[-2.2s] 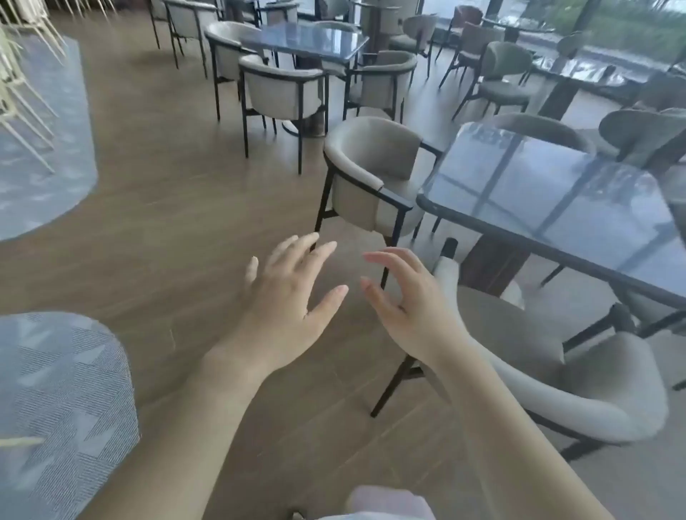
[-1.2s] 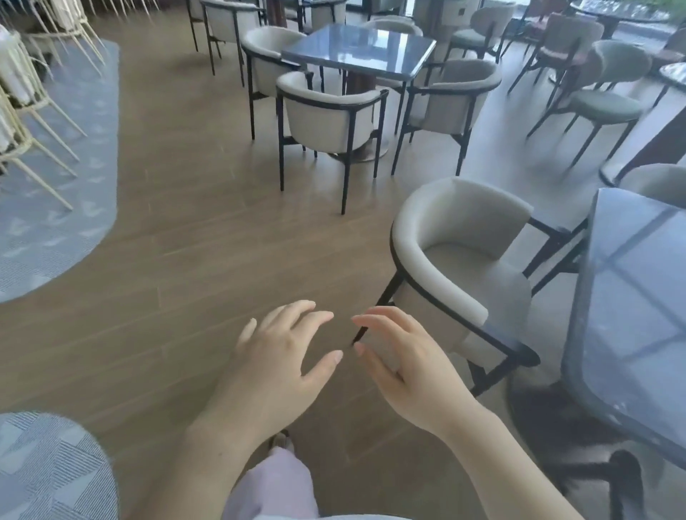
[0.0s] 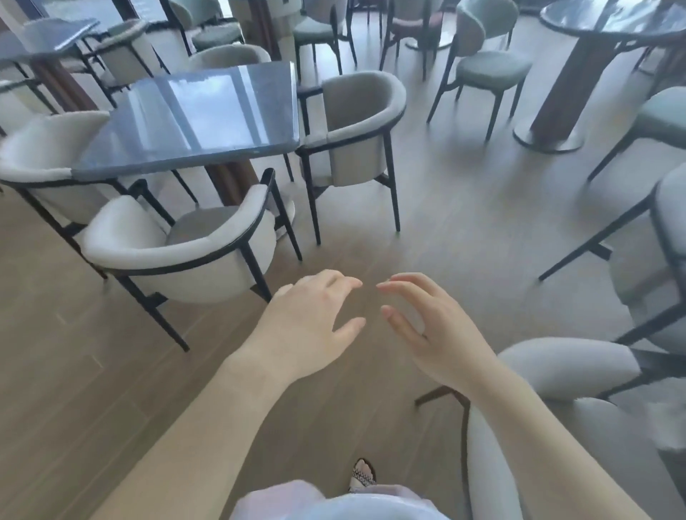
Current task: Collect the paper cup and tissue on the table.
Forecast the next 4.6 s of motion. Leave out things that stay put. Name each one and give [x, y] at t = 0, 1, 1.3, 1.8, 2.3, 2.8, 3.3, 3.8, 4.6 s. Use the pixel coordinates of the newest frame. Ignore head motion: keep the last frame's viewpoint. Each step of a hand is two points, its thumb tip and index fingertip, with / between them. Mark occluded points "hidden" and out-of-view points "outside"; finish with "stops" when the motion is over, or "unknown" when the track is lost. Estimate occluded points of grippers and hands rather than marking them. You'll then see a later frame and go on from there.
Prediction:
left hand: [367, 313]/[365, 276] [462, 44]/[464, 42] [498, 26]/[498, 26] [475, 7]/[473, 10] outside outside outside outside outside
right hand: [383, 307]/[374, 288] [468, 45]/[466, 51] [505, 28]/[503, 31] [478, 4]/[475, 9] outside outside outside outside outside

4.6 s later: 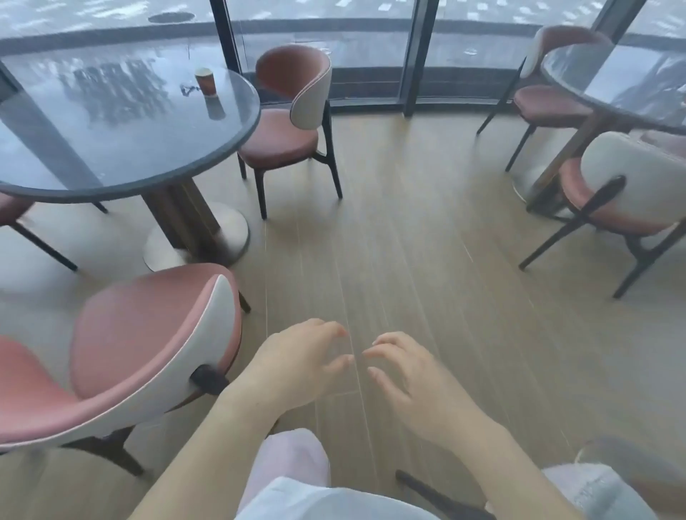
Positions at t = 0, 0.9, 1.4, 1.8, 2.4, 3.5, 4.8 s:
red paper cup: [206, 81] [206, 81] [206, 81] [206, 81] [206, 81] [192, 80] [187, 85]
left hand: [354, 352]/[350, 328] [265, 95]/[268, 96] [257, 65]/[256, 68] [223, 57]/[221, 60] [203, 61]/[204, 64] [180, 72]/[179, 74] [180, 77]/[170, 78]
right hand: [370, 367]/[362, 355] [274, 99]/[270, 104] [270, 60]/[266, 63] [227, 50]/[224, 53] [208, 59]/[204, 62] [198, 61]/[195, 65] [195, 89]/[181, 87]

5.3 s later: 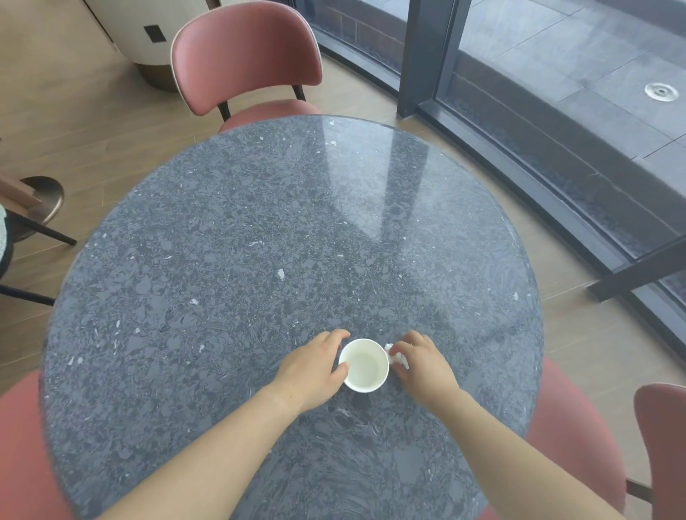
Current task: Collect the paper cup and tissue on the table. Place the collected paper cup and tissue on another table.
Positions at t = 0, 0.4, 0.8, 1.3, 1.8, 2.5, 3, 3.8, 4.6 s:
red paper cup: [363, 366] [361, 366] [362, 365] [370, 368] [410, 463] hidden hidden hidden hidden
crumpled white tissue: [397, 355] [378, 342] [364, 369] [371, 369] [411, 450] hidden hidden hidden hidden
left hand: [347, 357]/[348, 329] [347, 361]/[349, 334] [344, 377]/[347, 346] [351, 402]/[356, 367] [386, 484]/[399, 462] unknown
right hand: [393, 359]/[389, 352] [374, 349]/[370, 338] [368, 374]/[358, 354] [380, 390]/[373, 385] [416, 504]/[416, 486] unknown

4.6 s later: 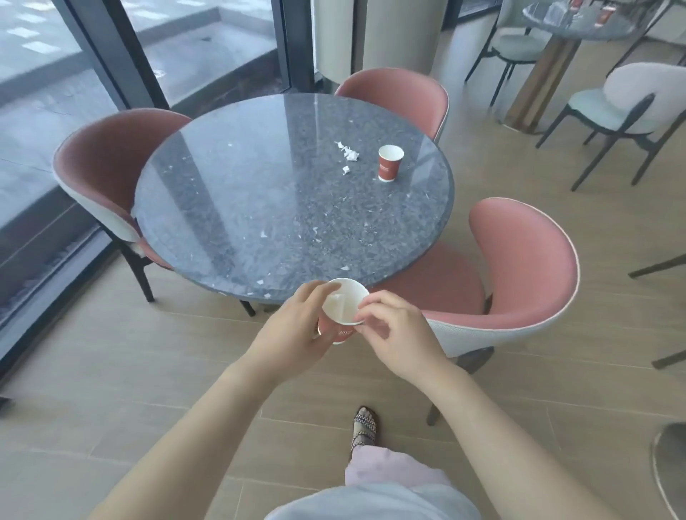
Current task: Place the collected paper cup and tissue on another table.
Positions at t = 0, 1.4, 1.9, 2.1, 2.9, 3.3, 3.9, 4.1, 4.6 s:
red paper cup: [342, 310] [336, 172] [342, 167] stops
crumpled white tissue: [340, 306] [336, 177] [341, 176] [342, 178] [342, 178] [342, 178] [342, 178] hidden hidden
crumpled white tissue wad: [348, 152] [348, 152] [348, 152] [348, 152] [347, 154] [350, 161] [349, 154] [342, 166] [342, 175]
left hand: [340, 323]/[338, 281] [314, 178]/[319, 163] [329, 155]/[330, 143] [330, 152]/[332, 143] [328, 172]/[321, 157] [328, 171]/[321, 155] [329, 162]/[329, 158] [332, 158]/[330, 154] [329, 156]/[327, 158]
right hand: [359, 326]/[355, 322] [341, 173]/[339, 173] [346, 157]/[345, 157] [352, 145]/[350, 145] [346, 157]/[338, 142] [348, 160]/[341, 155] [344, 146]/[338, 142] [339, 153]/[334, 150] [355, 152]/[352, 151]

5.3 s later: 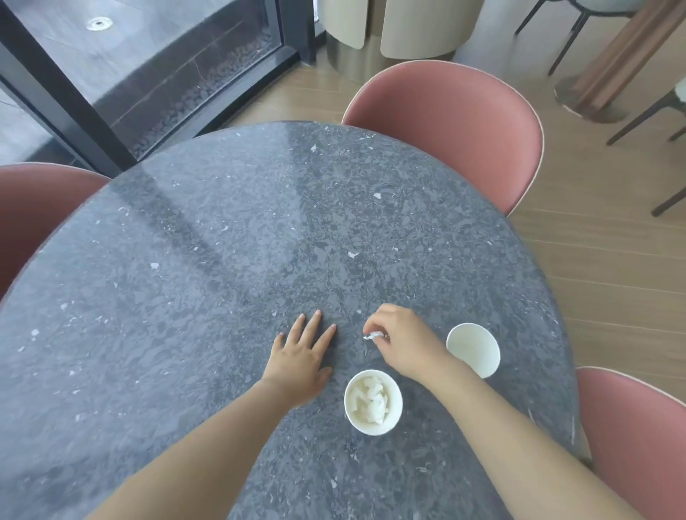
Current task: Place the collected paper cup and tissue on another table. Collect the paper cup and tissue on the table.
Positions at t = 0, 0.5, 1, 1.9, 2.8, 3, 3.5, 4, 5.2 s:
red paper cup: [373, 402] [373, 402] [375, 401] outside hidden hidden hidden hidden hidden
red paper cup: [472, 351] [472, 351] [469, 354] [421, 516] hidden hidden hidden hidden hidden
crumpled white tissue wad: [371, 399] [371, 399] [378, 397] [362, 508] hidden hidden hidden hidden hidden
small white tissue scrap: [374, 336] [386, 399] hidden hidden hidden hidden hidden hidden hidden
left hand: [330, 364]/[331, 320] [332, 386]/[336, 353] [387, 436]/[383, 409] outside unknown
right hand: [376, 333]/[365, 336] [390, 394]/[375, 388] [456, 391]/[452, 359] outside unknown

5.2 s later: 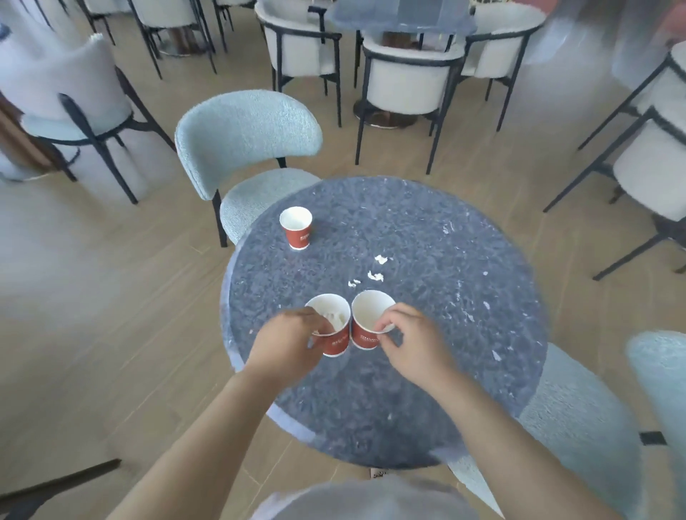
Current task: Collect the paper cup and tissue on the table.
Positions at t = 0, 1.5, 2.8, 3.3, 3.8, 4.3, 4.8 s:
red paper cup: [330, 324] [356, 306] stops
red paper cup: [370, 318] [406, 284] [390, 255] [340, 238] [337, 251] [340, 243] [339, 242]
crumpled white tissue wad: [332, 319] [355, 312] stops
red paper cup: [297, 227] [297, 227] [334, 260] [341, 258] [339, 264] [340, 252] [339, 252]
white tissue scraps: [375, 271] [375, 271] [375, 271] [375, 271] [375, 271] [373, 267] [360, 285]
left hand: [322, 339]/[331, 330] [349, 279]/[350, 275] [330, 265]/[339, 260] [326, 248]/[320, 219] [343, 266]/[327, 228] [350, 251]/[337, 224] [348, 252]/[335, 224]
right hand: [384, 335]/[378, 332] [410, 270]/[400, 258] [403, 245]/[395, 241] [358, 226]/[349, 222] [361, 244]/[358, 237] [374, 264]/[369, 250] [357, 282]/[352, 272]

